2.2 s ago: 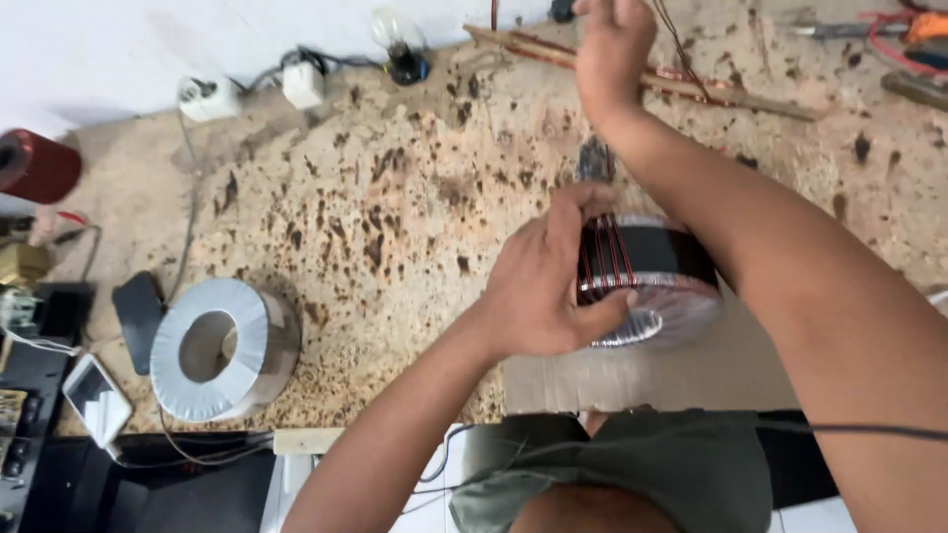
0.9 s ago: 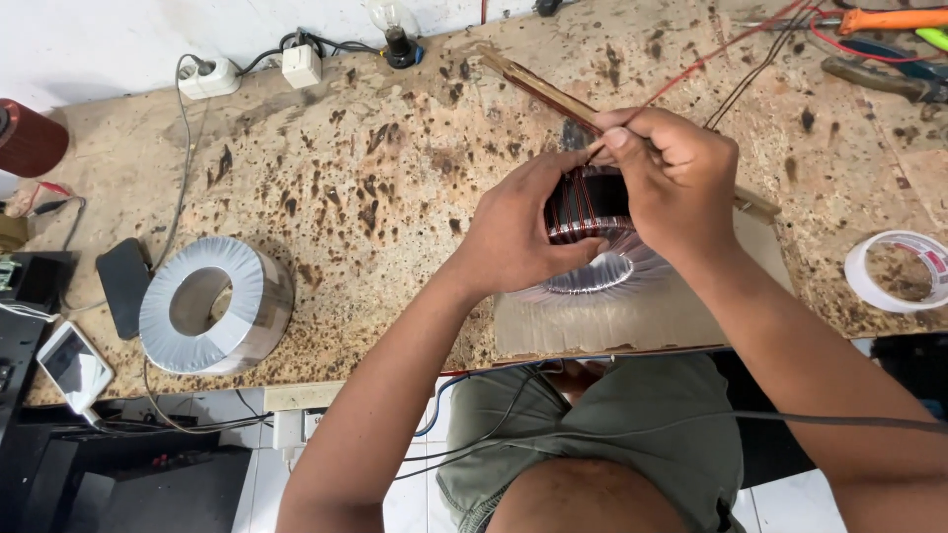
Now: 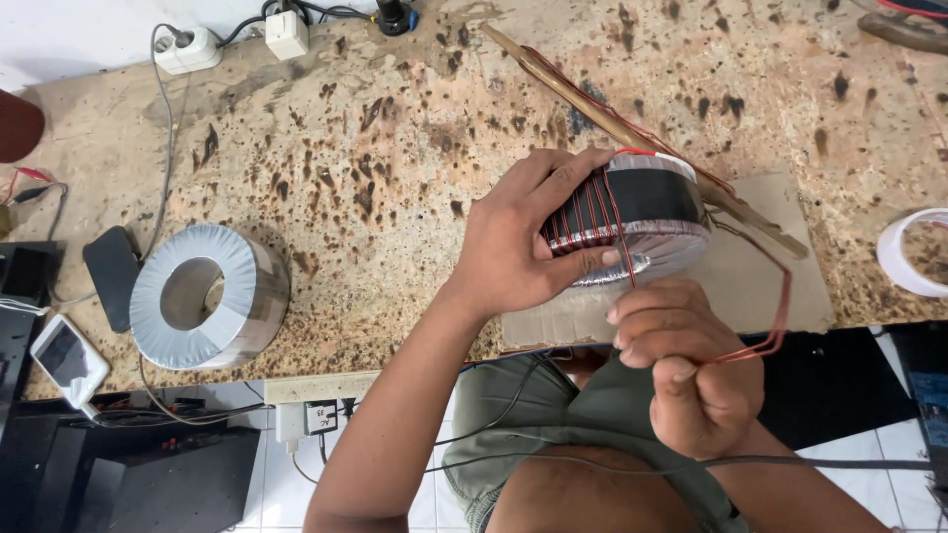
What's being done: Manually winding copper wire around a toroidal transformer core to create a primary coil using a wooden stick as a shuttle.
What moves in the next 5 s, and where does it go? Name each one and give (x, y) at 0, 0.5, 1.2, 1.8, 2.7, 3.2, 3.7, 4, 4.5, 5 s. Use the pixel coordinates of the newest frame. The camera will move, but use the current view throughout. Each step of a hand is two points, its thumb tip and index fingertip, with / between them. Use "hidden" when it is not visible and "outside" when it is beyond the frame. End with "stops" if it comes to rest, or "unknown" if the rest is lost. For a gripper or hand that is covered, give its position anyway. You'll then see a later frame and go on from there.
toroidal core with black band and copper windings: (622, 222) (627, 212) (639, 221) (630, 228) (630, 223) (632, 220) (639, 215) (641, 209) (638, 226) (634, 233)
wooden shuttle stick loaded with wire: (640, 141) (640, 141) (640, 141) (640, 141) (640, 141) (640, 141) (640, 141) (640, 141) (640, 141) (689, 175)
copper wire strand: (748, 349) (603, 325) (665, 352) (594, 341) (610, 277) (711, 315) (702, 308) (708, 298) (690, 320) (669, 354)
left hand: (620, 258)/(604, 152) (616, 241)/(601, 136) (613, 239)/(605, 142) (607, 236)/(593, 142) (611, 231)/(596, 137) (613, 232)/(594, 137) (612, 250)/(612, 137) (621, 243)/(595, 130) (611, 260)/(593, 156) (612, 265)/(589, 155)
right hand: (675, 363)/(635, 362) (564, 311)/(572, 319) (643, 374)/(580, 337) (631, 332)/(622, 300) (617, 279)/(618, 271) (610, 259)/(610, 270) (605, 260)/(593, 256) (604, 261)/(591, 261) (603, 309)/(582, 280) (704, 201)/(720, 172)

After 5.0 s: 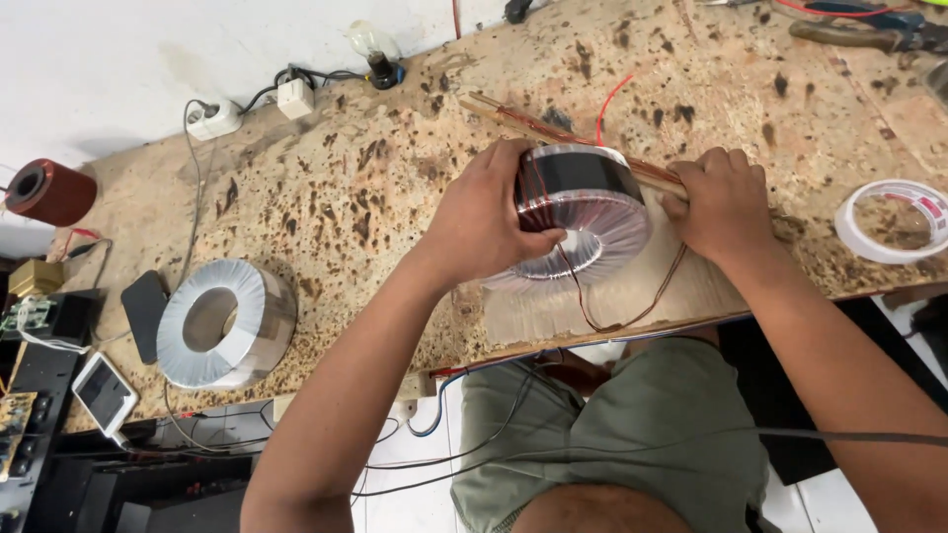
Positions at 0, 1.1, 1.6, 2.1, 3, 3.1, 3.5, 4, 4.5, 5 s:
toroidal core with black band and copper windings: (578, 216) (548, 266) (556, 209) (557, 223) (534, 188) (534, 189) (550, 192) (577, 204) (554, 202) (550, 197)
wooden shuttle stick loaded with wire: (630, 166) (583, 153) (881, 61) outside (786, 317) (717, 341) (666, 356) (576, 261) (564, 259) (594, 71)
copper wire strand: (622, 324) hidden (708, 230) (750, 273) (642, 320) (632, 329) (619, 369) (578, 347) stops
left hand: (561, 247)/(530, 154) (544, 301)/(551, 277) (542, 247)/(519, 165) (547, 223)/(519, 153) (523, 157)/(500, 120) (533, 158)/(493, 114) (549, 167)/(521, 115) (571, 218)/(540, 122) (546, 238)/(510, 142) (542, 239)/(509, 147)
right hand: (666, 198)/(677, 170) (663, 212)/(674, 178) (915, 69)/(866, 95) outside (833, 489)/(807, 512) (795, 491)/(741, 510) (755, 461)/(690, 472) (681, 197)/(682, 196) (518, 153)/(543, 174) (614, 20)/(619, 52)

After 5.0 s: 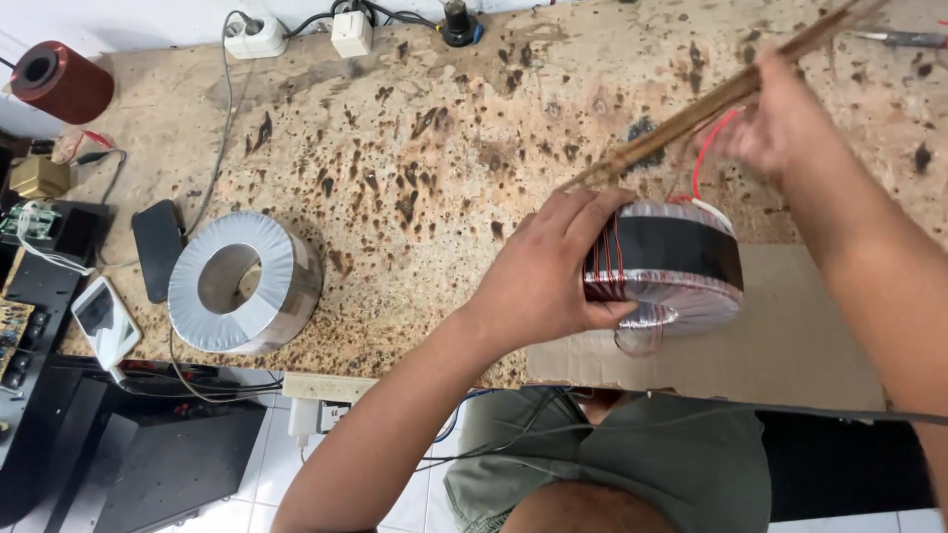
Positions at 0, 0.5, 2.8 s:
toroidal core with black band and copper windings: (659, 266) (669, 267) (684, 283)
wooden shuttle stick loaded with wire: (718, 98) (721, 50) (723, 163)
copper wire strand: (637, 348) (732, 96) (856, 249)
left hand: (634, 305)/(628, 198) (636, 299)/(642, 193) (680, 284)/(686, 186)
right hand: (765, 44)/(748, 77) outside/(702, 11) outside/(859, 130)

